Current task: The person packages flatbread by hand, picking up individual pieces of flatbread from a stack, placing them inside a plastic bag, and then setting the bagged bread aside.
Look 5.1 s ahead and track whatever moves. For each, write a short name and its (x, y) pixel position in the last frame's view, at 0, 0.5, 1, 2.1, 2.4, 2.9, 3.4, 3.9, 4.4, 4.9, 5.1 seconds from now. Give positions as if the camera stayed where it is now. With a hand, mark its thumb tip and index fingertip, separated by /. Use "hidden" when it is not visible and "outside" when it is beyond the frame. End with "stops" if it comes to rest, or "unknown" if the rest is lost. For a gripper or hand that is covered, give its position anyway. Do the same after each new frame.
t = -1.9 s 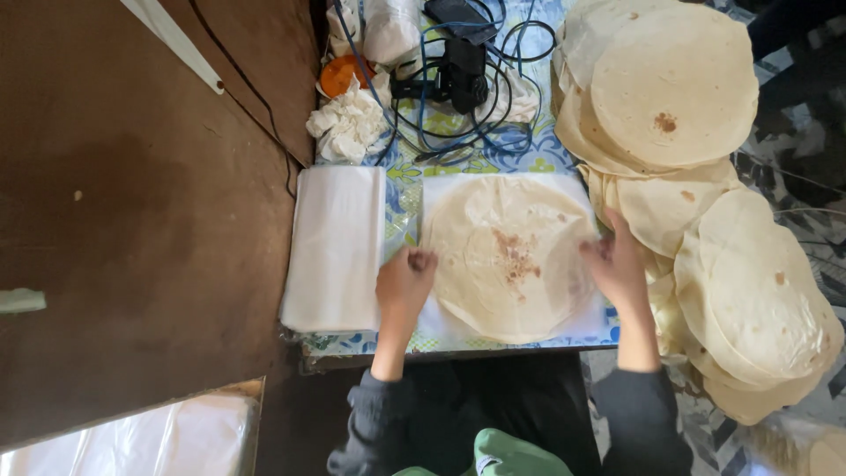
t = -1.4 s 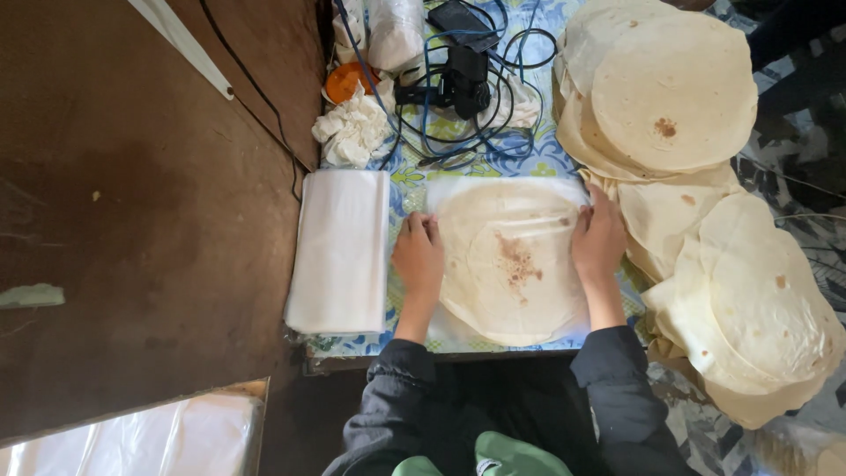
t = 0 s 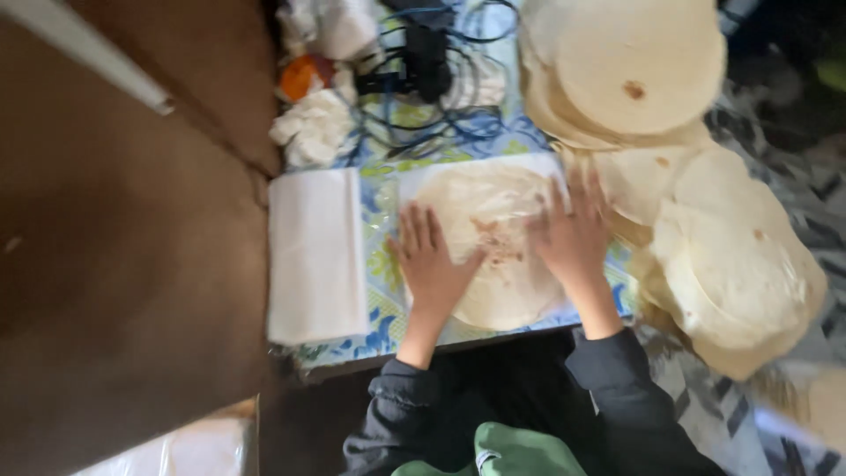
plain pale flatbread: (740, 247) (735, 241) (710, 248) (534, 306) (426, 330) (502, 343) (485, 342) (489, 252) (489, 260) (488, 254) (489, 248)
brown-speckled flatbread: hidden hidden hidden (626, 319) (789, 320) (716, 250) stops
left hand: (483, 251)/(427, 207) (458, 263)/(436, 235) (480, 300)/(478, 284) (517, 322)/(513, 291) (442, 349)/(439, 305) (464, 392)/(479, 336) (447, 380)/(445, 305) (420, 234)/(415, 225) (421, 238)/(411, 240) (418, 245)/(404, 241) (419, 245)/(406, 243)
right hand: (531, 223)/(558, 176) (662, 239)/(698, 205) (716, 240)/(730, 214) (693, 294)/(673, 269) (782, 245)/(773, 220) (617, 253)/(610, 243) (527, 332)/(506, 302) (548, 226)/(558, 207) (556, 214)/(567, 212) (553, 233)/(561, 199) (559, 218)/(558, 191)

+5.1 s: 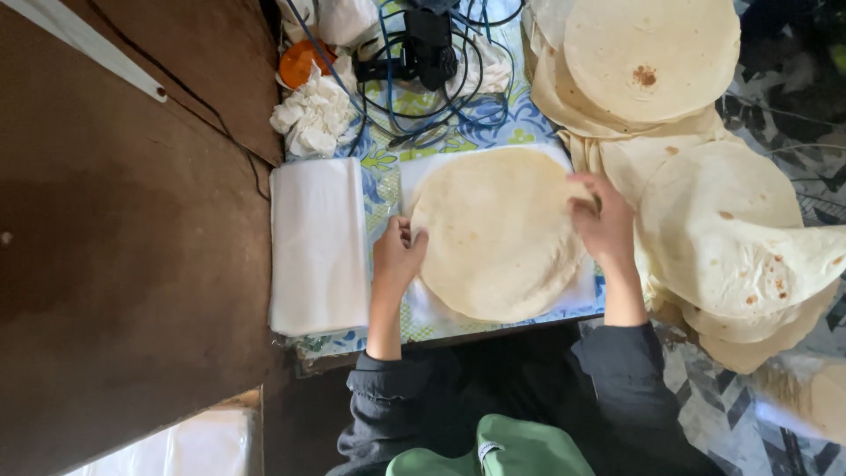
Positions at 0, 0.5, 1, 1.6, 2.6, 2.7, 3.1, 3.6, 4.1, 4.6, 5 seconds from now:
clear plastic sheet: hidden hidden (320, 241) (319, 242) (327, 239) (325, 242) (322, 244) (317, 236) (378, 236) (428, 235) (493, 235)
left hand: (426, 230)/(412, 227) (433, 240)/(412, 223) (348, 266)/(298, 261) (335, 269)/(292, 264) (316, 276)/(305, 269) (315, 283)/(304, 284) (329, 282)/(310, 275) (346, 275)/(319, 271) (308, 276)/(280, 266) (361, 272)/(345, 247) (354, 272)/(346, 255)
right hand: (571, 206)/(572, 178) (557, 211)/(569, 187) (486, 238)/(489, 200) (485, 239)/(488, 202) (385, 314)/(369, 276) (383, 314)/(368, 276) (377, 314)/(362, 281) (362, 291)/(357, 277) (409, 243)/(403, 239) (467, 216)/(465, 218) (565, 199)/(552, 198)

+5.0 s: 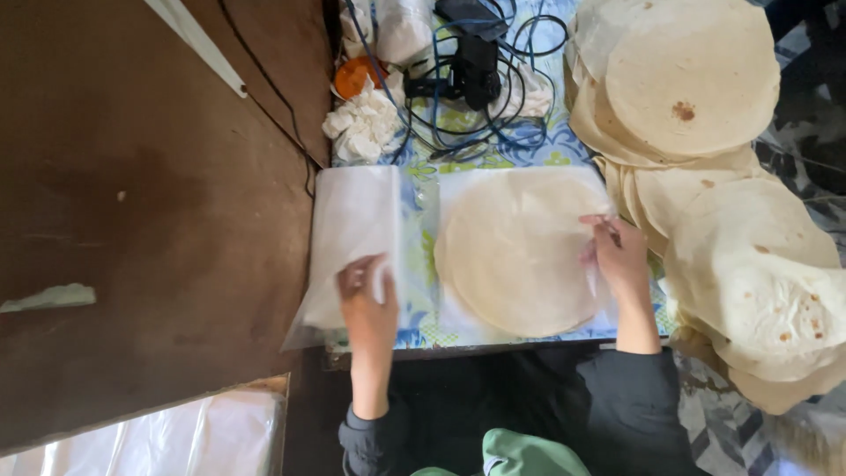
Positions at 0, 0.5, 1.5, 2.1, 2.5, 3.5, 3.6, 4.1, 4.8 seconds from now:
brown-speckled flatbread: (759, 271) (759, 271) (759, 271) (758, 287) (605, 380) (573, 380) (578, 394) (530, 250) (526, 243)
clear plastic sheet: (346, 264) (361, 251) stops
left hand: (388, 273)/(383, 256) (464, 273)/(450, 275) (451, 292)/(433, 278) (464, 296)/(457, 277) (569, 371)/(553, 288) (507, 412)/(529, 369) (499, 407)/(516, 384) (463, 245)/(456, 246) (437, 253)/(412, 241)
right hand: (594, 223)/(582, 222) (593, 270)/(627, 224) (636, 284)/(655, 253) (762, 289)/(763, 280) (652, 343)/(648, 332) (654, 396)/(634, 385) (660, 381)/(643, 363) (599, 239)/(593, 239) (594, 235)/(617, 212)

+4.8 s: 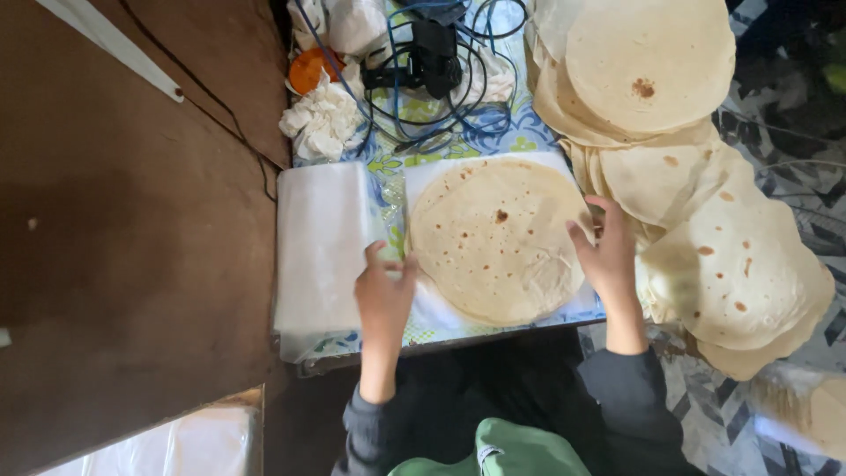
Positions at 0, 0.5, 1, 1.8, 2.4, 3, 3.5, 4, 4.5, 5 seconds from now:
clear plastic sheet: (325, 263) (446, 247) (488, 291) (486, 262) (527, 280) (513, 270) (531, 265) (502, 227) (502, 233) (504, 240)
left hand: (410, 257)/(384, 247) (392, 283)/(388, 273) (460, 297)/(454, 279) (433, 267)/(396, 227) (471, 267)/(460, 223) (450, 222)/(430, 181) (450, 239)/(417, 190) (433, 184)/(396, 162) (427, 231)/(400, 209) (437, 289)/(414, 266)
right hand: (568, 226)/(590, 201) (490, 267)/(482, 245) (499, 306)/(490, 292) (547, 260)/(557, 258) (574, 311)/(564, 268) (580, 251)/(567, 206) (639, 236)/(641, 181) (579, 220)/(596, 183) (580, 217)/(607, 185) (585, 276)/(590, 242)

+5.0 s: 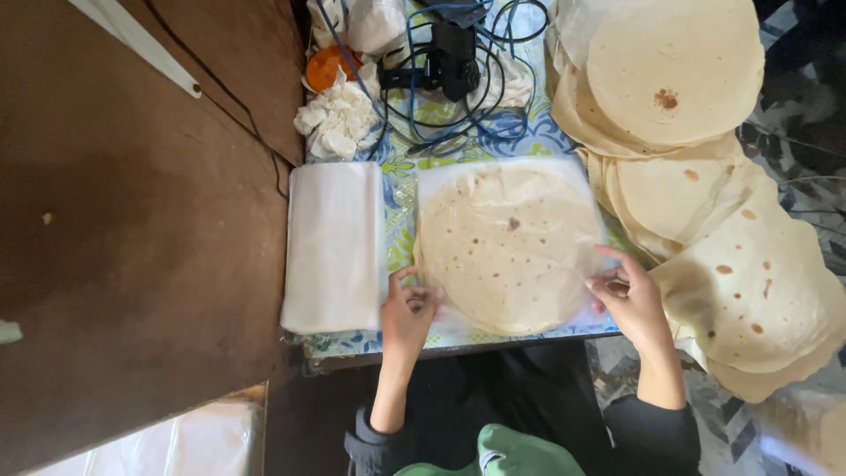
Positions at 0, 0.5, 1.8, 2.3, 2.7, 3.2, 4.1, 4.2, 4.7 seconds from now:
flatbread with large brown spots: (752, 284) (752, 284) (749, 293) (752, 294) (752, 296) (794, 289) outside (714, 301) (498, 248)
left hand: (440, 293)/(417, 269) (434, 296)/(429, 280) (432, 301)/(417, 282) (432, 300)/(418, 283) (432, 301)/(417, 284) (449, 303)/(439, 283) (483, 295)/(477, 276) (503, 312)/(479, 263) (448, 273)/(433, 263)
right hand: (589, 284)/(596, 250) (581, 290)/(583, 259) (667, 293)/(696, 251) (659, 287)/(715, 272) (787, 292)/(788, 286) outside/(830, 278) (811, 322)/(803, 293) (683, 348)/(677, 320) (585, 235)/(583, 221)

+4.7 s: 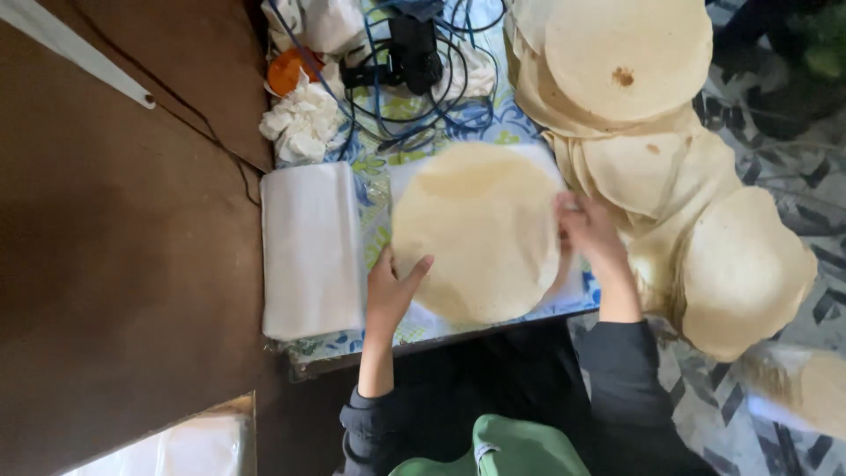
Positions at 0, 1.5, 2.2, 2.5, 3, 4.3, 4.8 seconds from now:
clear plastic sheet: (312, 251) (308, 256) (314, 256) (313, 256) (322, 255) (407, 234) (492, 233)
left hand: (431, 263)/(415, 254) (340, 282)/(308, 261) (334, 288)/(305, 274) (344, 276)/(327, 261) (352, 275)/(346, 265) (382, 282)/(370, 260) (378, 283)/(366, 264)
right hand: (563, 213)/(560, 199) (497, 243)/(493, 219) (429, 281)/(423, 259) (427, 279)/(421, 260) (430, 281)/(423, 262) (450, 233)/(437, 218) (565, 216)/(554, 196)

